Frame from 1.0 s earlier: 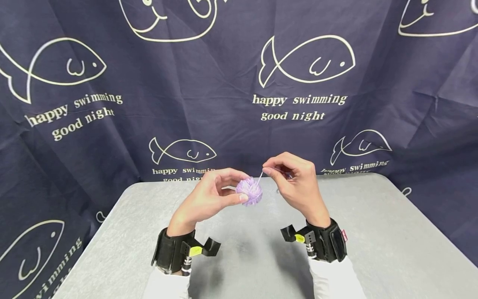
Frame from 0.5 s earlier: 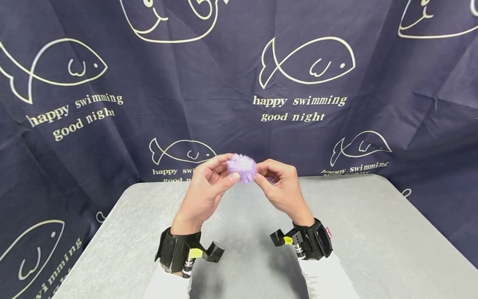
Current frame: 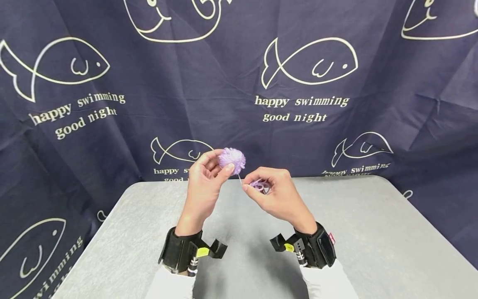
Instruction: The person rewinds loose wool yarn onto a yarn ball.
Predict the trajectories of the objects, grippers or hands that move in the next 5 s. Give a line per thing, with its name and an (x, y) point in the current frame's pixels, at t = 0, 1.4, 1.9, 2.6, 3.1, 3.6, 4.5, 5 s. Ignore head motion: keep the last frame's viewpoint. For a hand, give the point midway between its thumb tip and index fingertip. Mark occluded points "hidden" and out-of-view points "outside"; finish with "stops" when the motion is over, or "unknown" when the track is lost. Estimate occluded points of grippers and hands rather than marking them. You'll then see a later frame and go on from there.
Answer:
purple yarn ball: (232, 161) (248, 184) (233, 159) (244, 197) (249, 196) (227, 157) (241, 194) (254, 194)
left hand: (227, 160) (245, 182) (227, 157) (243, 197) (243, 196) (220, 156) (245, 200) (250, 195)
right hand: (241, 187) (255, 177) (239, 185) (257, 175) (253, 177) (239, 188) (284, 161) (267, 161)

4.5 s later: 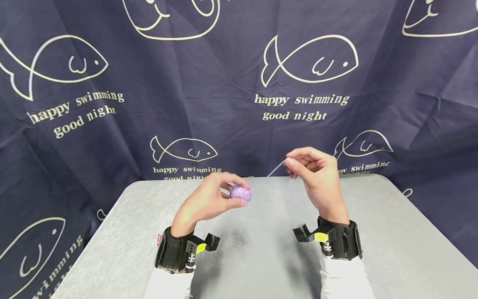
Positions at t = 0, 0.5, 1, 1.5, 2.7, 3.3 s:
purple yarn ball: (240, 194) (253, 193) (226, 157) (248, 183) (240, 165) (246, 181)
left hand: (244, 199) (249, 194) (224, 157) (248, 183) (232, 162) (241, 176)
right hand: (284, 161) (267, 160) (241, 189) (255, 176) (248, 171) (250, 182)

